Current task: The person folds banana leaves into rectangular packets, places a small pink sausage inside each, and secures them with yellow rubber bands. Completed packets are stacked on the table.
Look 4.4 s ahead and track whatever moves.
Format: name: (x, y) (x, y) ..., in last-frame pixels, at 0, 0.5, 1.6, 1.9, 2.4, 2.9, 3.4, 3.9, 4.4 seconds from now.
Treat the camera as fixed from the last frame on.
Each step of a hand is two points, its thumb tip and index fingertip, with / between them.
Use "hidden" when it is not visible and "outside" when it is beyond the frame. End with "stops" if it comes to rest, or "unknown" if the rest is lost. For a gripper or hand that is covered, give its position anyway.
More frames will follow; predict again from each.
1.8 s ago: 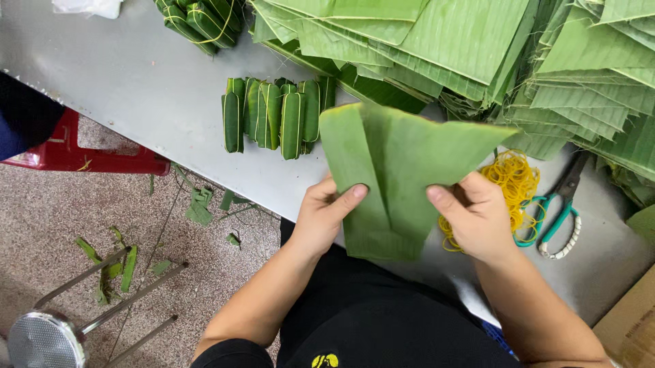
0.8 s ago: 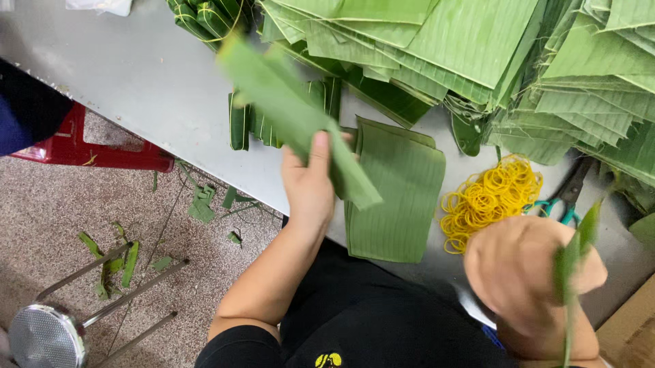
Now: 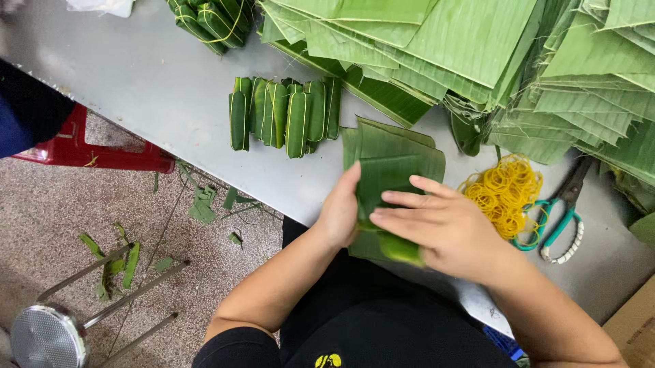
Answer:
banana leaf lining pieces: (391, 204) (395, 245) (393, 178) (392, 187) (392, 187) (392, 194) (396, 191) (398, 181) (399, 199)
pink sausage: hidden hidden (258, 138) (379, 205) (387, 220) (392, 216) hidden hidden hidden
left hand: (359, 167)/(388, 166) (408, 249)/(402, 233) (276, 156)/(267, 125) (355, 200)/(366, 188) (366, 221)/(353, 226) (383, 242)/(384, 220) (383, 217)/(379, 203) (374, 257)/(388, 236) (374, 246)/(382, 236)
right hand: (409, 234)/(383, 219) (409, 216)/(429, 215) (377, 224)/(371, 196) (397, 225)/(390, 217) (411, 226)/(419, 228) (407, 243)/(401, 221) (401, 220)/(399, 200) (408, 206)/(404, 184) (402, 255)/(401, 201)

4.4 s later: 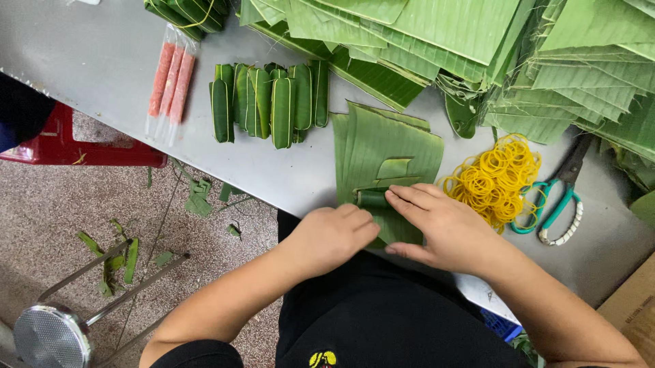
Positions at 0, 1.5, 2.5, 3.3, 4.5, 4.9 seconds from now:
banana leaf wrapper: (387, 158) (381, 168) (356, 170) (352, 170) (363, 236) (375, 240)
left hand: (363, 242)/(370, 231) (376, 185)/(375, 166) (363, 179)/(362, 151) (375, 184)/(371, 158) (376, 235)/(385, 179) (368, 243)/(395, 196)
right hand: (391, 250)/(389, 194) (394, 185)/(393, 159) (418, 171)/(396, 162) (400, 253)/(392, 234) (384, 235)/(374, 199) (382, 245)/(372, 230)

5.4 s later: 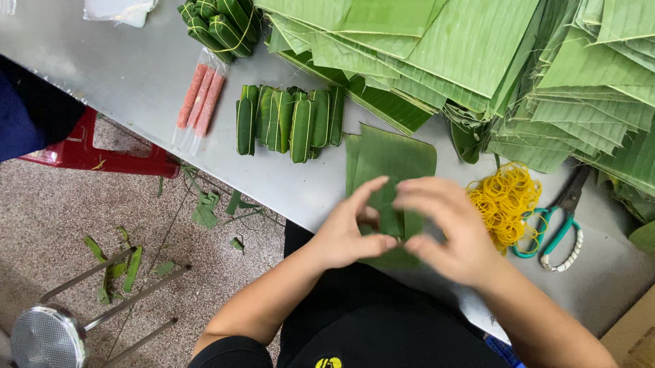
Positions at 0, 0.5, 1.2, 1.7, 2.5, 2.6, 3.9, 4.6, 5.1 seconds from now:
banana leaf wrapper: (391, 213) (418, 220) (424, 229) (421, 239) (382, 204) (369, 196) (379, 259) (251, 123) (244, 120)
yellow rubber band: hidden hidden hidden (441, 214) (380, 204) (370, 204) (380, 261) (253, 122) (244, 122)
banana leaf lining pieces: (385, 16) (385, 16) (385, 16) (385, 16) (385, 16) (385, 16) (385, 16) (382, 25) (487, 18)
left hand: (391, 246)/(390, 186) (394, 241)/(424, 209) (420, 267)/(416, 193) (411, 281)/(423, 196) (386, 237)/(385, 171) (360, 218)/(378, 166) (372, 307)/(394, 214) (244, 166)/(236, 118) (320, 174)/(330, 149)
right hand: (407, 232)/(406, 201) (427, 223)/(417, 211) (498, 190)/(508, 182) (451, 224)/(448, 214) (390, 242)/(389, 232) (385, 255)/(382, 238) (414, 210)/(397, 209) (392, 53)/(401, 31) (532, 14)/(512, 21)

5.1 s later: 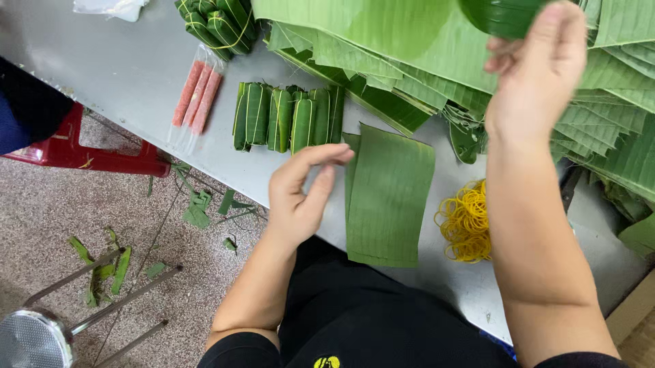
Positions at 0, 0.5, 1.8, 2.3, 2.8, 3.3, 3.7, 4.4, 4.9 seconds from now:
banana leaf lining pieces: (504, 14) (325, 124) (375, 159) (266, 146) (247, 152) (337, 149) (397, 240) (403, 234) (394, 213)
left hand: (330, 168)/(341, 143) (337, 152)/(346, 128) (369, 170)/(383, 159) (255, 143)/(274, 121) (250, 158)/(266, 142) (332, 176)/(348, 161) (387, 217)/(400, 204) (398, 248)/(393, 239) (370, 214)/(367, 187)
right hand: (546, 12)/(525, 18) (404, 209)/(408, 186) (407, 167)/(399, 140) (423, 191)/(412, 215) (376, 193)/(364, 200) (391, 299)/(361, 248) (399, 244)/(386, 219) (406, 219)/(426, 217) (411, 224)/(407, 203)

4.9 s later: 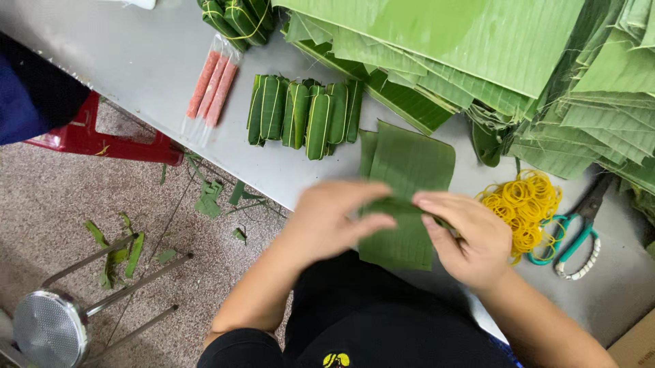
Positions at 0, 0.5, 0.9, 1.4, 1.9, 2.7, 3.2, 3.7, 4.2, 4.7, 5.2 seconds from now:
banana leaf lining pieces: (401, 213) (397, 187) (399, 189) (402, 193) (402, 193) (404, 185) (400, 179) (400, 199) (403, 205) hidden hidden
banana leaf wrapper: (407, 182) (407, 182) (407, 182) (407, 182) (407, 182) (407, 182) (407, 182) (407, 182) (431, 196) (420, 192) (424, 160)
pink sausage: (203, 84) (203, 63) (286, 135) (392, 215) (409, 205) hidden hidden hidden hidden hidden hidden
left hand: (376, 212)/(374, 185) (211, 76)/(197, 75) (288, 153)/(280, 125) (354, 206)/(367, 217) (386, 217)/(381, 207) (394, 208)/(389, 193) (380, 254)/(391, 238) (393, 224)/(394, 211) (399, 197)/(404, 180) (396, 195)/(395, 183) (395, 175)/(397, 151)
right hand: (418, 224)/(414, 203) (383, 235)/(375, 208) (385, 233)/(383, 194) (421, 222)/(418, 238) (410, 226)/(414, 211) (408, 210)/(411, 192) (411, 204)/(409, 185) (408, 237)/(406, 208) (407, 226)/(409, 203) (409, 205)/(410, 186) (412, 181)/(410, 159)

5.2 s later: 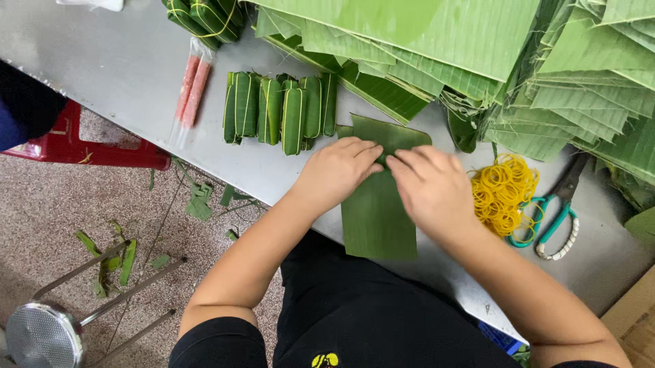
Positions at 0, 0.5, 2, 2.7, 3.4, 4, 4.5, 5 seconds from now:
banana leaf wrapper: (385, 157) (375, 165) (400, 217) (396, 237) (404, 229) (410, 223) (400, 207) (394, 217)
left hand: (379, 171)/(379, 147) (387, 187)/(385, 145) (389, 261)/(396, 171) (378, 244)/(403, 198) (391, 267)/(397, 189) (400, 258)/(403, 185) (402, 245)/(385, 168) (384, 258)/(405, 178)
right hand: (395, 176)/(392, 155) (406, 190)/(407, 147) (403, 249)/(398, 204) (386, 246)/(379, 233) (422, 204)/(412, 189) (416, 189)/(402, 186) (478, 181)/(485, 180) (423, 214)/(423, 208)

